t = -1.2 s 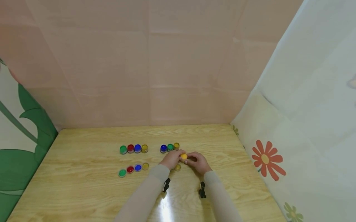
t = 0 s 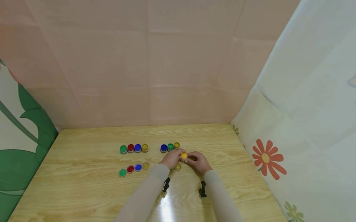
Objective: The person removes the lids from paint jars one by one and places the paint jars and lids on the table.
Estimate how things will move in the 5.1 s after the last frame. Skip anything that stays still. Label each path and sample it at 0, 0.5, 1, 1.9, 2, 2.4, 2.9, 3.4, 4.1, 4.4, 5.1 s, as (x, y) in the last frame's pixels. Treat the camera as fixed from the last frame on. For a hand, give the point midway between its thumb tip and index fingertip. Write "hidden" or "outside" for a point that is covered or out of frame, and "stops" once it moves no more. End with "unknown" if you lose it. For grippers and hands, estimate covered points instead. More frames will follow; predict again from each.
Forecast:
orange-yellow paint jar lid: (184, 155) (184, 156) (184, 155) (184, 155) (184, 155) (184, 155) (184, 155) (184, 155) (184, 154) (180, 154) (182, 163)
left hand: (193, 154) (193, 155) (194, 155) (193, 155) (194, 154) (192, 155) (193, 154) (193, 153) (195, 153) (193, 153) (193, 163)

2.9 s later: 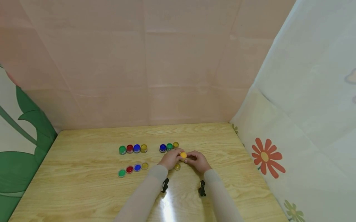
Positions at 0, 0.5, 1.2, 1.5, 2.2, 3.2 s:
orange-yellow paint jar: (184, 158) (184, 157) (184, 158) (184, 156) (186, 153) (184, 146)
orange-yellow paint jar lid: (184, 155) (183, 154) (183, 154) (179, 154) (182, 162) (185, 169)
left hand: (192, 154) (192, 153) (194, 152) (192, 152) (192, 162) (195, 166)
right hand: (194, 158) (193, 158) (193, 158) (194, 157) (196, 153) (195, 146)

